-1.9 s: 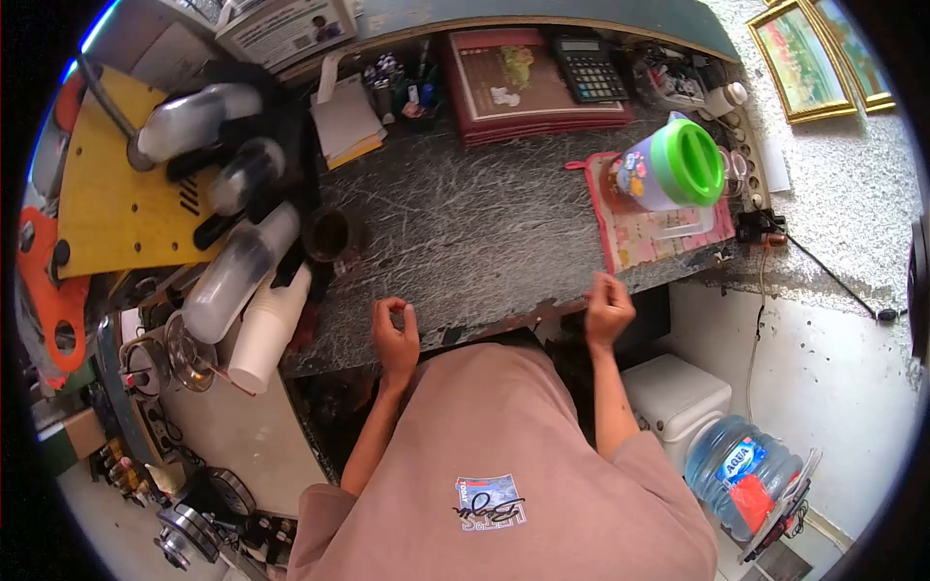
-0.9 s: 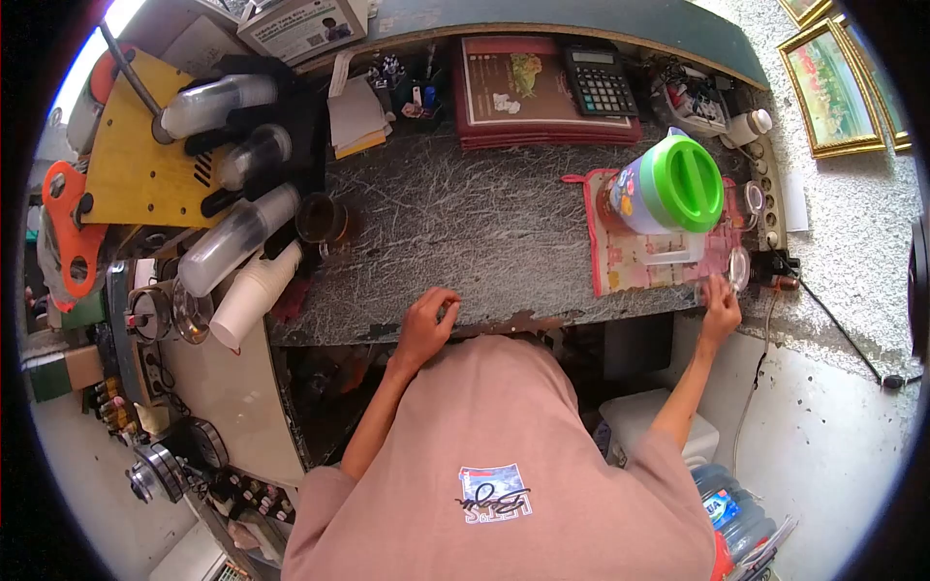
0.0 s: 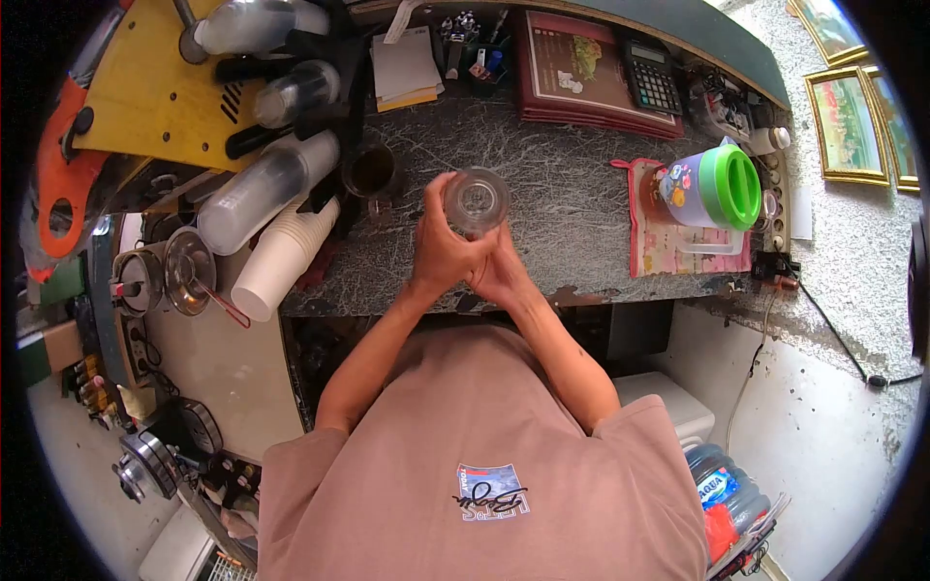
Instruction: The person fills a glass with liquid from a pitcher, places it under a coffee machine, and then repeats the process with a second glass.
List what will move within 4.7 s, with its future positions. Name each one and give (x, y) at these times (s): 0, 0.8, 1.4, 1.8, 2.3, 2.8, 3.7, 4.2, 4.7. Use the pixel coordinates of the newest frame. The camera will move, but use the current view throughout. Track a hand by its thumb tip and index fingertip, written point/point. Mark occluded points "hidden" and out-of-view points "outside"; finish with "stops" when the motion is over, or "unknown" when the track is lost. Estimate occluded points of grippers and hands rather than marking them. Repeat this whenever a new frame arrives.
plastic pitcher with green lid: (705, 190) (705, 190) (703, 185) (648, 177) (572, 181) (560, 181) stops
left hand: (494, 230)/(456, 174) (479, 222)/(432, 183) (477, 231)/(481, 235) stops
right hand: (508, 207)/(454, 212) (586, 231)/(574, 238) (752, 212)/(737, 211) (721, 175)/(703, 195) (575, 178)/(602, 188) (548, 182)/(584, 188) stops

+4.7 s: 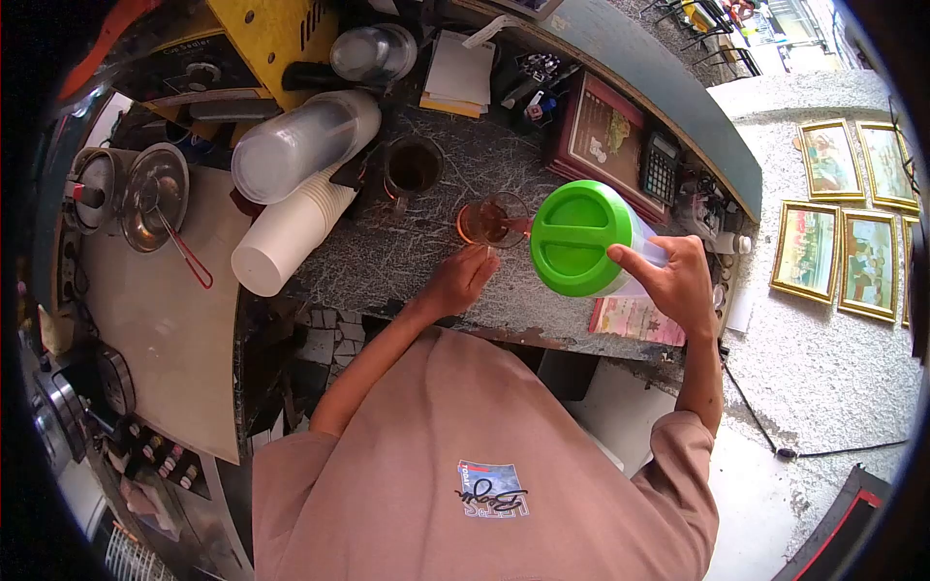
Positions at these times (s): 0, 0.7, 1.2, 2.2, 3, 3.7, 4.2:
plastic pitcher with green lid: (593, 241) (596, 247) (593, 239) (586, 244) (583, 244) (628, 259) (685, 278)
right hand: (610, 255)/(627, 261) (614, 261)/(632, 265) (611, 253)/(628, 257) (600, 257)/(617, 260) (597, 256)/(615, 261) (681, 276)/(664, 302) (706, 312)/(691, 312)

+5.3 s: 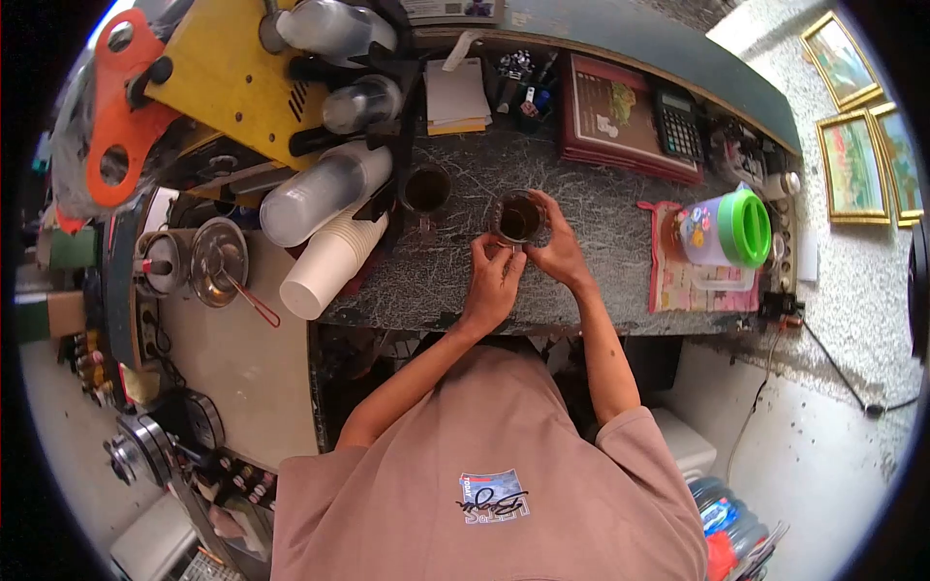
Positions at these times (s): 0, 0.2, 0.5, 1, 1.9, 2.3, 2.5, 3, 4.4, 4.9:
clear glass mug: (517, 219) (517, 220) (515, 225) (439, 302) (256, 438) (244, 461) (240, 464) (226, 457) (223, 451) (226, 449)
left hand: (520, 255)/(516, 251) (519, 256)/(515, 251) (515, 261)/(514, 258) (444, 339)/(442, 337) (273, 458)/(276, 454) (257, 477)/(260, 473) (254, 479)/(257, 475) (238, 473)/(243, 469) (231, 472)/(232, 458) (234, 471)/(234, 455)
right hand: (517, 240)/(534, 190) (511, 243)/(515, 194) (506, 250)/(510, 205) (437, 327)/(432, 278) (272, 448)/(246, 426) (262, 466)/(235, 447) (258, 468)/(232, 450) (242, 464)/(224, 449) (243, 453)/(221, 439) (245, 452)/(224, 437)

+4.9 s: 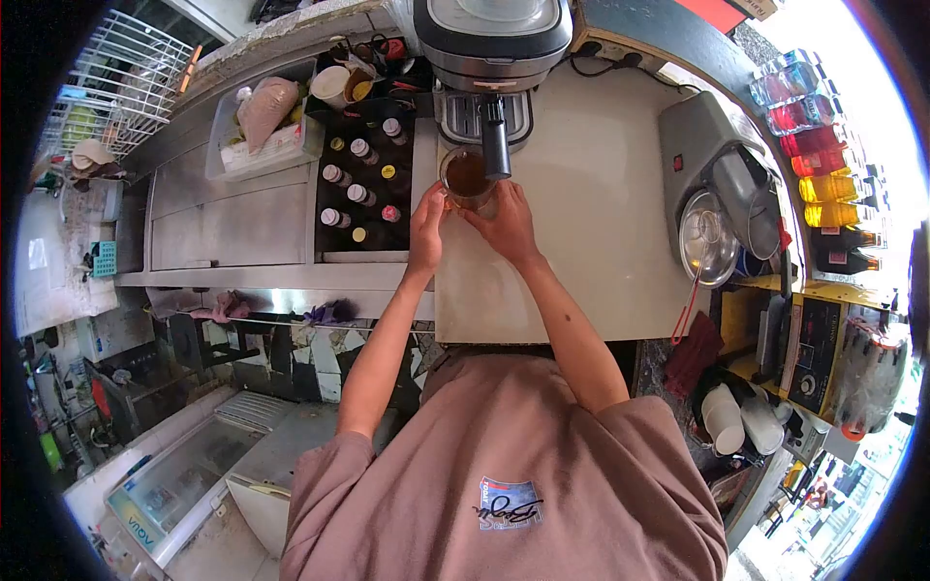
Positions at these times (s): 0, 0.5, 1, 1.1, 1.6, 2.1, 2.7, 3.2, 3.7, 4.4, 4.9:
clear glass mug: (715, 433) (715, 433) (715, 433) (715, 433) (715, 433) (716, 436) (694, 452) (651, 426) (581, 349) (485, 282) (470, 276)
left hand: (433, 192)/(444, 179) (430, 229)/(424, 213) (534, 299)/(536, 293) (576, 321)/(578, 316) (655, 448)/(663, 436) (705, 450)/(700, 442) (683, 456)/(678, 453) (630, 447)/(640, 424) (570, 381)/(549, 371) (485, 312)/(463, 314) (472, 305)/(445, 311)
right hand: (464, 212)/(487, 177) (500, 241)/(526, 198) (597, 361)/(598, 351) (610, 380)/(610, 371) (665, 447)/(664, 444) (705, 439)/(725, 429) (680, 450)/(703, 443) (636, 428)/(667, 416) (564, 358)/(598, 333) (474, 297)/(493, 260) (464, 291)/(482, 251)

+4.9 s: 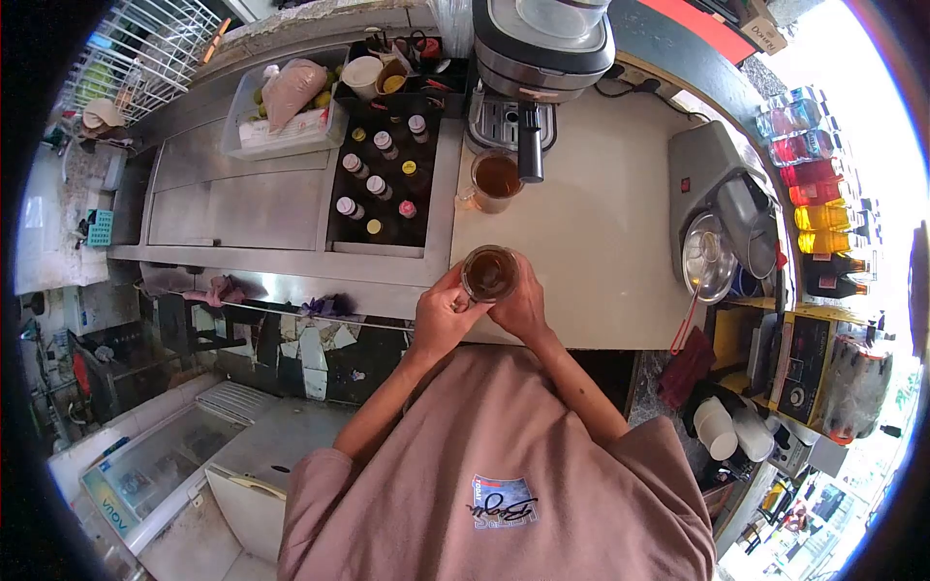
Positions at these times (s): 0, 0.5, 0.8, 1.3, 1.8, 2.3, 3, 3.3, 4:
left hand: (489, 303)/(461, 307) (454, 243)/(446, 221) (471, 208)/(464, 179) (465, 205)/(470, 181) (462, 205)/(467, 183) (465, 210)/(466, 185) (439, 275)/(435, 272) (482, 337)/(471, 342) (648, 456)/(647, 453)
right hand: (479, 290)/(501, 252) (480, 292)/(499, 251) (480, 289)/(498, 252) (480, 291)/(500, 249) (481, 291)/(501, 250) (479, 286)/(502, 251) (480, 288)/(511, 252) (522, 313)/(551, 282) (633, 509)/(633, 508)

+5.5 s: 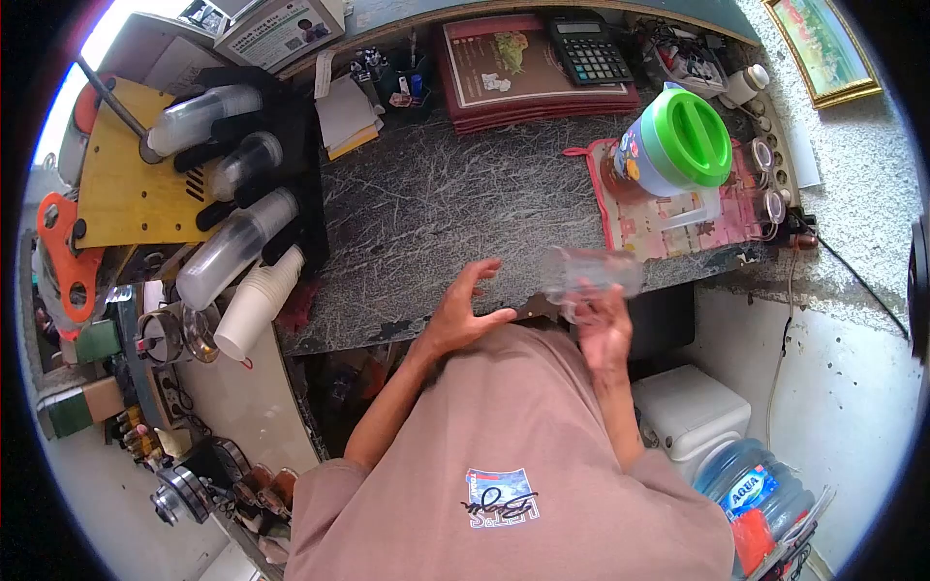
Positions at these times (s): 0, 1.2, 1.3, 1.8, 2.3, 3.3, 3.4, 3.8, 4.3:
plastic pitcher with green lid: (668, 148) (668, 148) (668, 148) (664, 141) (580, 152) (460, 195) (458, 194) stops
clear glass mug: (590, 276) (408, 224) (409, 222) (411, 224) (413, 223) stops
left hand: (509, 313)/(496, 263) (436, 253)/(395, 202) (437, 251)/(390, 207) (430, 258)/(436, 265) stops
right hand: (621, 289)/(592, 277) (601, 223)/(606, 224) (686, 221)/(690, 226) (719, 182)/(699, 169) (670, 145)/(652, 168) (476, 178)/(511, 183) (475, 180)/(512, 183) (469, 182)/(501, 173) (464, 179)/(501, 167)

